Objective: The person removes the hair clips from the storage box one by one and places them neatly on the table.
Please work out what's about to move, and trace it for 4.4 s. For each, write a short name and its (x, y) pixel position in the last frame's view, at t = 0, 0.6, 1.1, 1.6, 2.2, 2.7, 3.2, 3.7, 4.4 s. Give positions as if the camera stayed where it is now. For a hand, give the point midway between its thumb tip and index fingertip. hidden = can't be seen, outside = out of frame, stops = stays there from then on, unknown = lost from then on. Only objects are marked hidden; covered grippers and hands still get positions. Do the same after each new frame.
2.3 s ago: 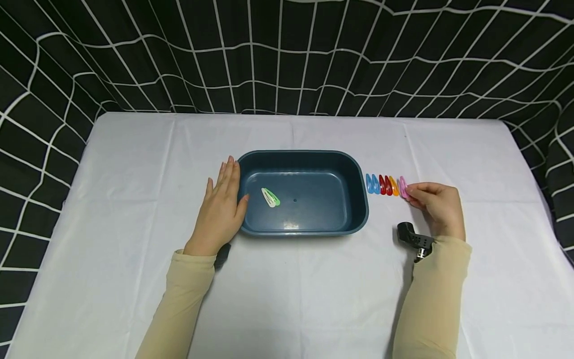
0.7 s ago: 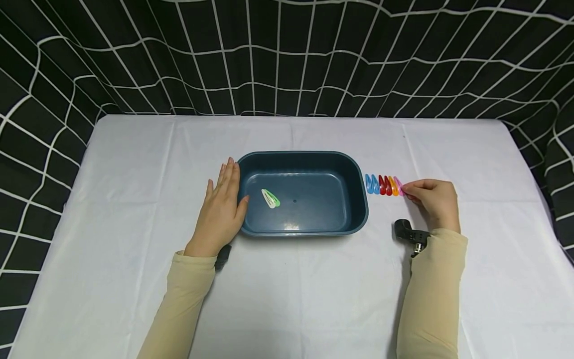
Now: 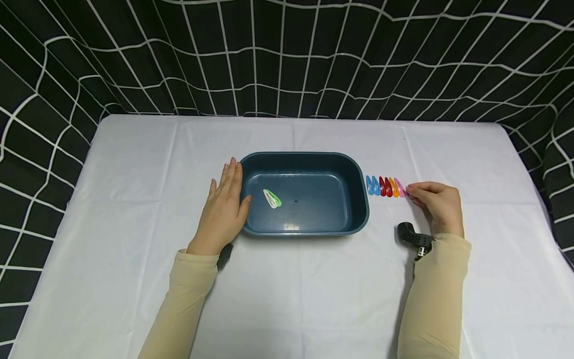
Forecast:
right hand: (408, 187) (412, 173) (386, 166) (358, 164) (326, 169) (302, 172) (291, 180) (287, 187) (290, 193)

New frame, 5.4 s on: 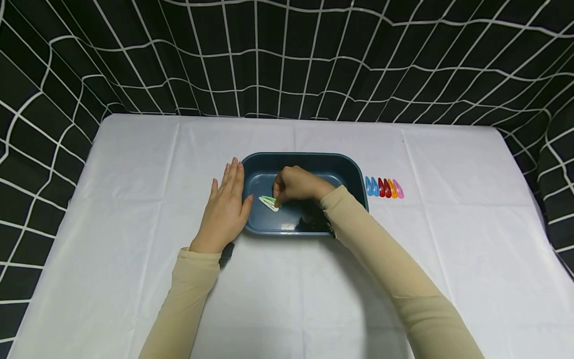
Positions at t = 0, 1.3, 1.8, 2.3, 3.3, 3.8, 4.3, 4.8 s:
green hair clip: (269, 200) (285, 184) (302, 178) (315, 179) (339, 178) (341, 178) (344, 176) (355, 175)
right hand: (290, 201) (303, 189) (317, 182) (329, 185) (347, 184) (349, 184) (353, 182) (361, 181)

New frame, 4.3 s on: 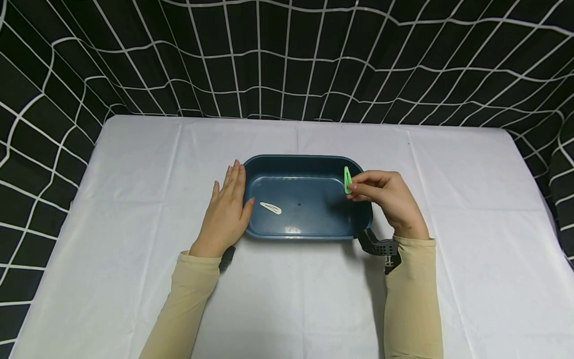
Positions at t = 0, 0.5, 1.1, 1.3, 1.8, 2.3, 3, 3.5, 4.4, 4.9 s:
green hair clip: (347, 179) (358, 179) (370, 181) (377, 180) (391, 179) (400, 180) (414, 184) (414, 190) stops
right hand: (356, 185) (365, 184) (379, 185) (384, 185) (395, 185) (405, 184) (415, 188) (415, 194) stops

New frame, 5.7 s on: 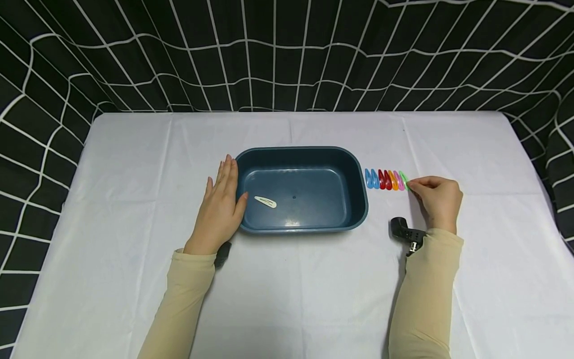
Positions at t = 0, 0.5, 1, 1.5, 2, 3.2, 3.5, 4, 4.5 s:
right hand: (413, 183) (413, 181) (417, 176) (417, 167) (409, 159) (359, 167) (347, 171) (315, 172) (292, 178)

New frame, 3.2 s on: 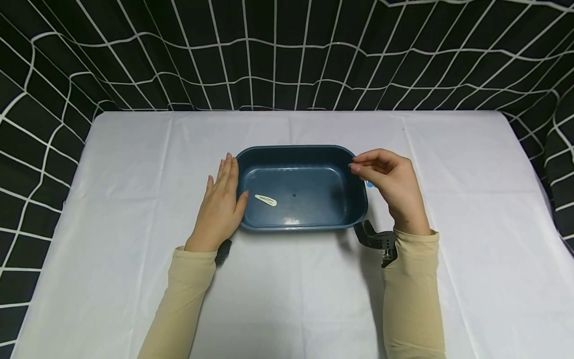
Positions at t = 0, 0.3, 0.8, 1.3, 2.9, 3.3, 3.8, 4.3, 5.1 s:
white hair clip: (266, 200) (266, 200) (266, 200) (266, 200) (269, 201) (266, 196) (273, 189) (287, 184) (314, 176)
right hand: (359, 166) (347, 170) (316, 171) (292, 176) (282, 199) (280, 195) (286, 191) (298, 184) (324, 178)

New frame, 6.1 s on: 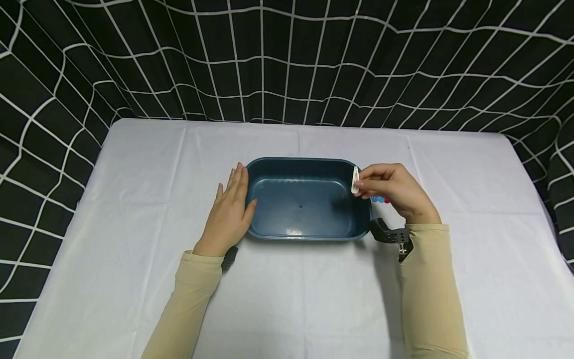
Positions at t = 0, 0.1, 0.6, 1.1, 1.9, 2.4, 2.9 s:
white hair clip: (355, 181) (361, 181) (375, 179) (390, 180) (417, 184) (421, 190) (417, 198)
right hand: (361, 184) (366, 183) (380, 182) (393, 184) (417, 187) (422, 192) (418, 196)

